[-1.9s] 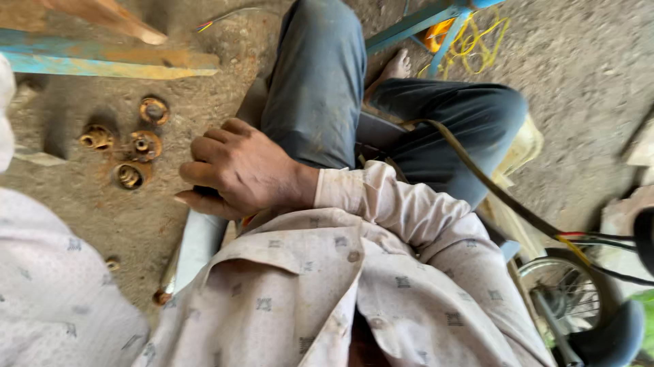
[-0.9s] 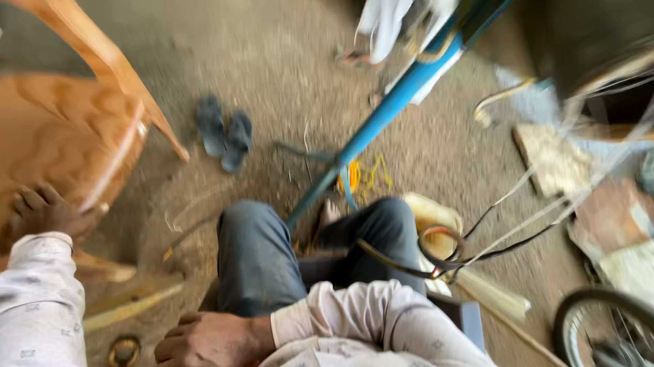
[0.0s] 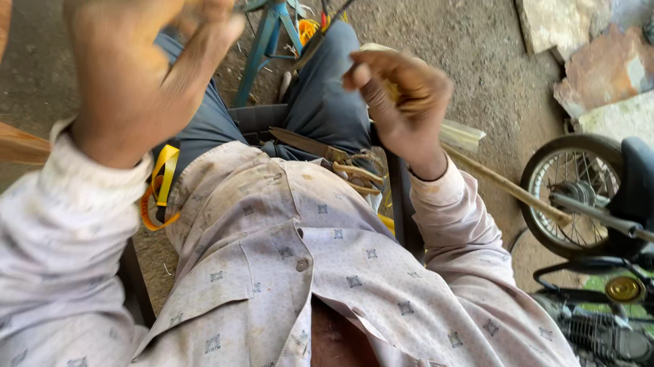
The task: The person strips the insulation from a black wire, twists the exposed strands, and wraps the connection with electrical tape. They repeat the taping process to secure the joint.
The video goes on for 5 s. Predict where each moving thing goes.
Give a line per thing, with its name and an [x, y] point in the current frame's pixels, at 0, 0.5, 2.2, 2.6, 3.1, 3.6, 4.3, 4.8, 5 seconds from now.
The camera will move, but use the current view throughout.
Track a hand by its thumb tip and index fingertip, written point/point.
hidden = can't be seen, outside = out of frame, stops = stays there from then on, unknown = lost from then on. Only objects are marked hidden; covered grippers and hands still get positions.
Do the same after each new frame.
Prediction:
black cable with spliced wires: [323, 25] [329, 17] hidden outside outside outside outside outside outside
right hand: [352, 71]/[347, 60] outside outside outside outside outside outside outside outside

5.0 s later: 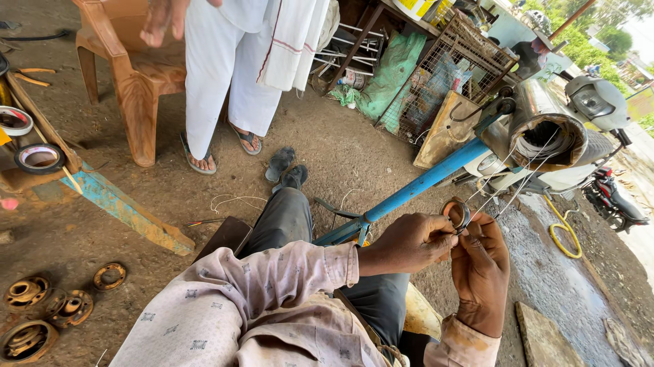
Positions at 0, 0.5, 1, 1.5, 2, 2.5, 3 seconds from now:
black electrical tape roll: [457, 214] [467, 233] [481, 254] [470, 247] [459, 241] [450, 235] [459, 248]
black cable with spliced wires: [458, 232] [456, 230] [453, 237] [451, 245] [449, 253] [452, 253] [443, 251]
left hand: [456, 244]/[453, 241] [458, 238]/[449, 245] [458, 255]/[452, 254] [450, 255]/[450, 257] [446, 254]/[446, 254] [448, 259]/[448, 253] [441, 244]/[440, 244]
right hand: [465, 232]/[469, 211] [459, 240]/[467, 226] [455, 249]/[467, 235] [468, 264]/[461, 259] [471, 258]/[462, 254] [462, 249]/[469, 238] [458, 265]/[465, 256]

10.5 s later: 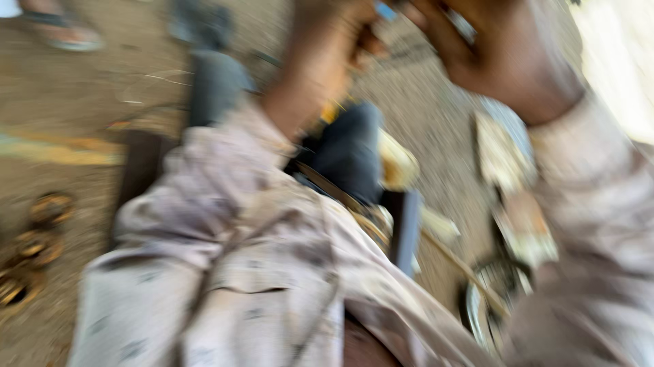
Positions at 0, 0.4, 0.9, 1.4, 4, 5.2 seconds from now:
black cable with spliced wires: hidden outside outside outside [375, 27] [407, 4]
left hand: [373, 1]/[367, 6] outside outside outside outside/[376, 17] outside
right hand: [417, 15]/[425, 11] outside outside [426, 4]/outside unknown

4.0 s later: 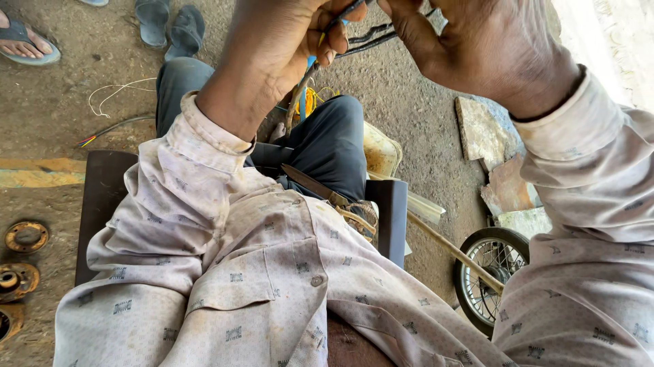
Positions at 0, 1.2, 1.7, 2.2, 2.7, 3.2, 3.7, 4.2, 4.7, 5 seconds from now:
black electrical tape roll: hidden outside outside outside outside [361, 2] outside outside outside outside
black cable with spliced wires: [342, 14] outside outside [408, 21] outside outside outside outside outside outside
left hand: outside/[343, 4] outside outside [400, 34]/[385, 5] outside outside [383, 3]/outside [391, 28]/[371, 6] outside outside

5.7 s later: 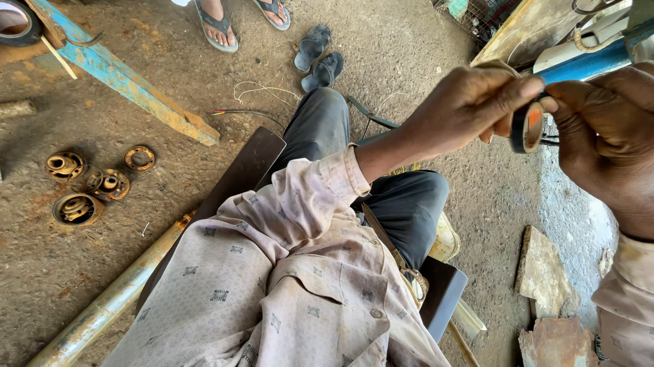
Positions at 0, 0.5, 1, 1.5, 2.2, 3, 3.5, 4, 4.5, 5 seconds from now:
black electrical tape roll: [527, 127] [529, 58] [521, 93] [512, 134] [512, 66] [520, 131] [507, 130] [516, 66] [513, 73] [497, 70]
black cable with spliced wires: [543, 96] [540, 91] [493, 112] [508, 105] [536, 99] [516, 122] [539, 107] [521, 105] [532, 103] [524, 104]
left hand: [531, 107]/[540, 96] [531, 97]/[529, 86] [492, 93]/[497, 105] [504, 101]/[508, 109] [512, 106]/[514, 95] [515, 109]/[519, 89] [530, 185]/[541, 105] [510, 82]/[511, 44] [514, 117]/[514, 102] [495, 94]/[501, 98]
right hand: [545, 105]/[543, 96] [545, 101]/[543, 98] [545, 129]/[557, 146] [547, 125]/[555, 127] [528, 108]/[529, 96] [538, 126]/[535, 120] [549, 116]/[542, 113] [542, 112]/[543, 111] [542, 111]/[546, 107] [545, 124]/[543, 117]

